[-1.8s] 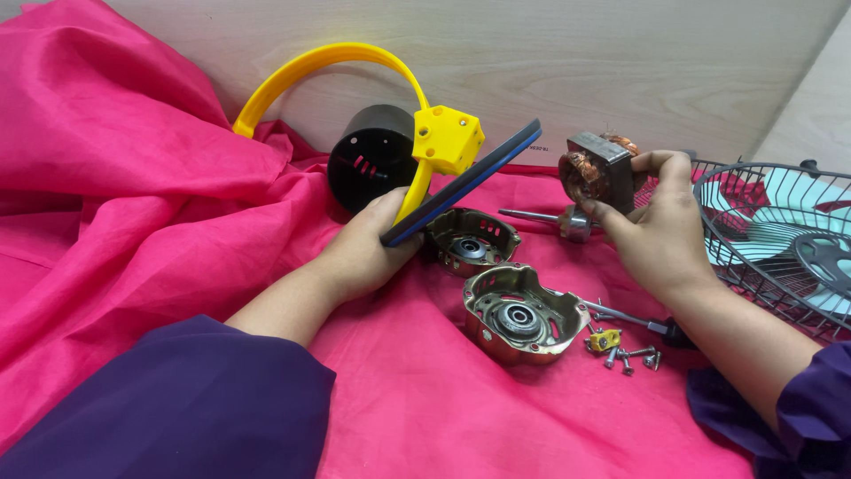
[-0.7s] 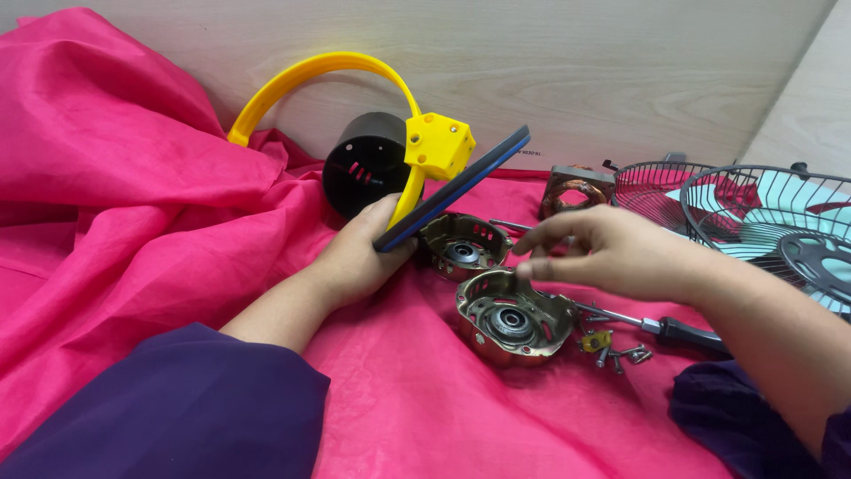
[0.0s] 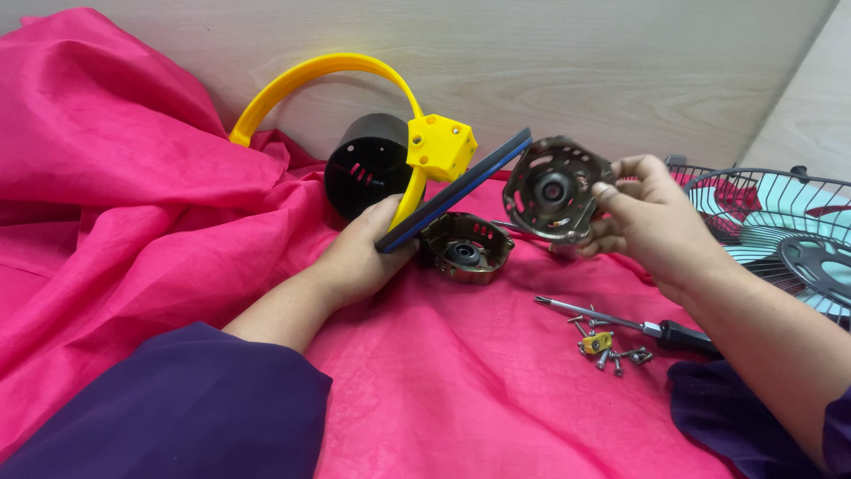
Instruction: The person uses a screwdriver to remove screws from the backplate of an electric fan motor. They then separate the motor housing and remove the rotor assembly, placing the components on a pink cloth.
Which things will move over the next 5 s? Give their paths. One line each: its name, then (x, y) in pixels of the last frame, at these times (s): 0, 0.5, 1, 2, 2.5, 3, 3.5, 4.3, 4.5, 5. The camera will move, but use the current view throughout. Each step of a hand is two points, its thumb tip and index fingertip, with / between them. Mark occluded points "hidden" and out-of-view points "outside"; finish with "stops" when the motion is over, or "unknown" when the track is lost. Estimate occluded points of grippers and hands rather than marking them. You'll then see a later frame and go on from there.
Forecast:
yellow curved plastic fan stand: (437, 144) (437, 145) (436, 143) (422, 119) (401, 145) (406, 146) (415, 157) (432, 161) (448, 173) (460, 186)
round black-rimmed base plate: (455, 190) (456, 192) (458, 194) (515, 202) (566, 186) (571, 183) (530, 220) stops
metal motor housing cover: (557, 190) (575, 191) hidden hidden hidden hidden hidden hidden hidden (582, 238)
black-handled screwdriver: (668, 334) (668, 334) (668, 334) (668, 334) (668, 334) (668, 334) (668, 334) (671, 323) (665, 331) (686, 322)
left hand: (416, 244)/(422, 208) (417, 245)/(422, 209) (417, 246)/(422, 211) (414, 190)/(422, 202) (394, 228)/(400, 179) (408, 180)/(422, 190) (418, 161)/(429, 168) (443, 180)/(415, 149) (457, 199)/(433, 148) (503, 238)/(467, 168)
right hand: (596, 185)/(601, 177) (610, 209)/(612, 190) (533, 193)/(563, 123) (566, 224)/(593, 181) (607, 227)/(651, 168) (596, 256)/(589, 195) (633, 266)/(617, 209) (650, 321)/(617, 291) (628, 311)/(596, 287) (634, 302)/(629, 295)

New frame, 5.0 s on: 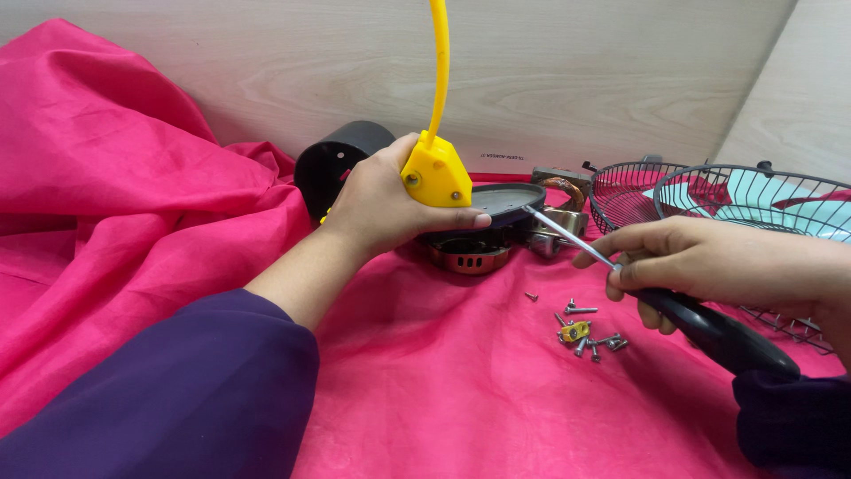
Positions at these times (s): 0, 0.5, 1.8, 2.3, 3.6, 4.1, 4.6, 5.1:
yellow curved plastic fan stand: (435, 170) (454, 198) (497, 136) (486, 139) (394, 184) (389, 193) stops
black-handled screwdriver: (658, 295) (620, 250) (563, 235) (575, 208) (533, 283) (525, 279) (524, 276) (531, 266)
left hand: (479, 221)/(441, 152) (490, 247)/(449, 167) (498, 184)/(496, 105) (511, 155)/(510, 116) (408, 195)/(387, 158) (404, 215)/(403, 178) (407, 197)/(402, 186) (411, 202)/(401, 187)
right hand: (610, 280)/(605, 274) (578, 199)/(565, 211) (539, 178)/(515, 176) (516, 196)/(526, 155) (526, 260)/(479, 250) (532, 266)/(500, 290) (532, 263)/(500, 296) (538, 253)/(519, 276)

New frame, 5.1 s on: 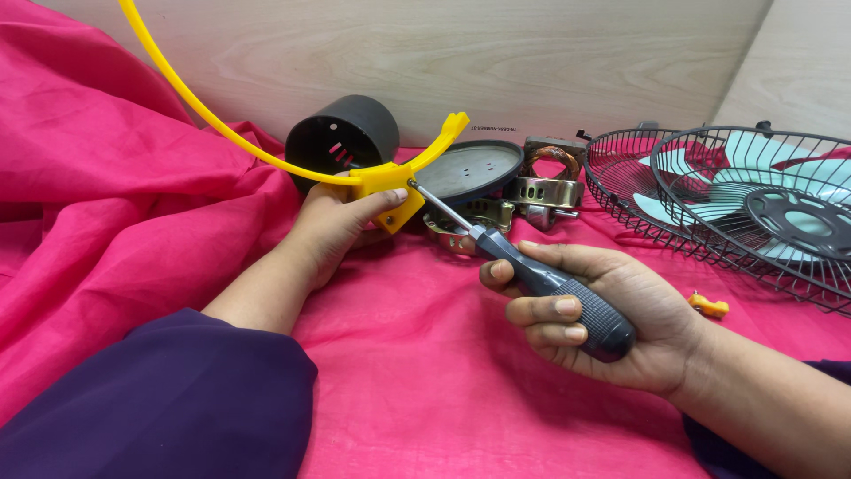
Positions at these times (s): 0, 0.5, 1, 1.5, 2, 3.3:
yellow curved plastic fan stand: (383, 184) (390, 188) (397, 191) stops
black-handled screwdriver: (519, 265) (530, 266) (535, 267) (537, 261) (539, 257) (543, 243)
left hand: (400, 195)/(390, 179) (389, 199)/(395, 178) (395, 204)/(399, 179) stops
right hand: (531, 246)/(511, 271) (536, 234)/(511, 267) (521, 266)/(517, 278) (545, 260)/(519, 240) (535, 281)/(538, 243) (551, 267)/(546, 223)

